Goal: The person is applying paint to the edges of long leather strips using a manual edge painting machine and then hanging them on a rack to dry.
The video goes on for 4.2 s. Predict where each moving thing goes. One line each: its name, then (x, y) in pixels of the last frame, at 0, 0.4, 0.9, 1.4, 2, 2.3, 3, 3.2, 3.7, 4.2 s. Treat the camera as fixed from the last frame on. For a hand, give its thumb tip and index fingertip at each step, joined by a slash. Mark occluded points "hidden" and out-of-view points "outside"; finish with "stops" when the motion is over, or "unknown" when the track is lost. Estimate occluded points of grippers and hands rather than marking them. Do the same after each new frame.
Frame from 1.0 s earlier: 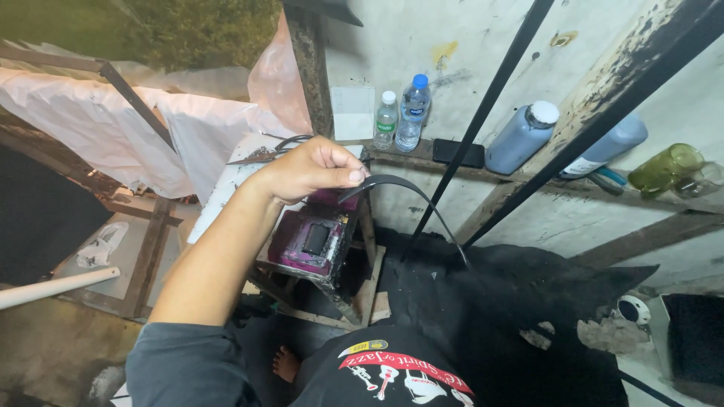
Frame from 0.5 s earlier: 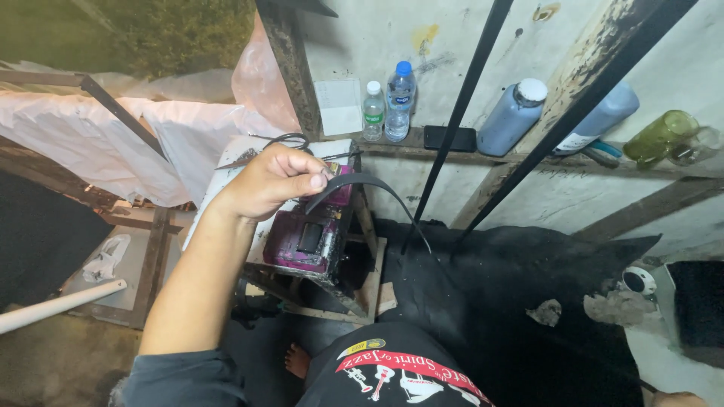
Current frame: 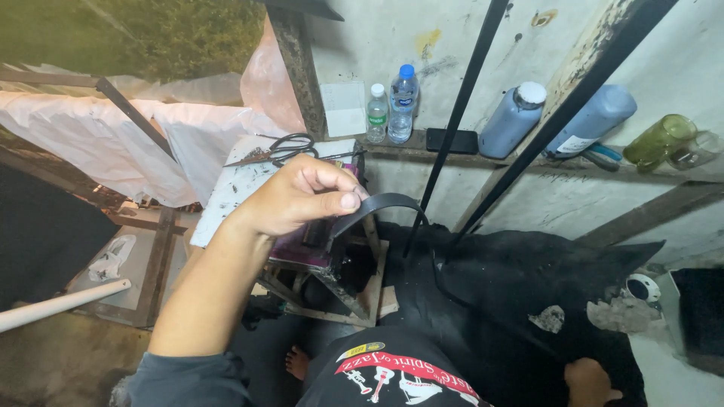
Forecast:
long black leather strip: (434, 266) (431, 271) (485, 237) (625, 295) outside outside outside outside outside outside
left hand: (359, 203)/(355, 214) (379, 209)/(387, 210) (467, 222)/(474, 223) (669, 266)/(651, 273) outside outside outside outside unknown

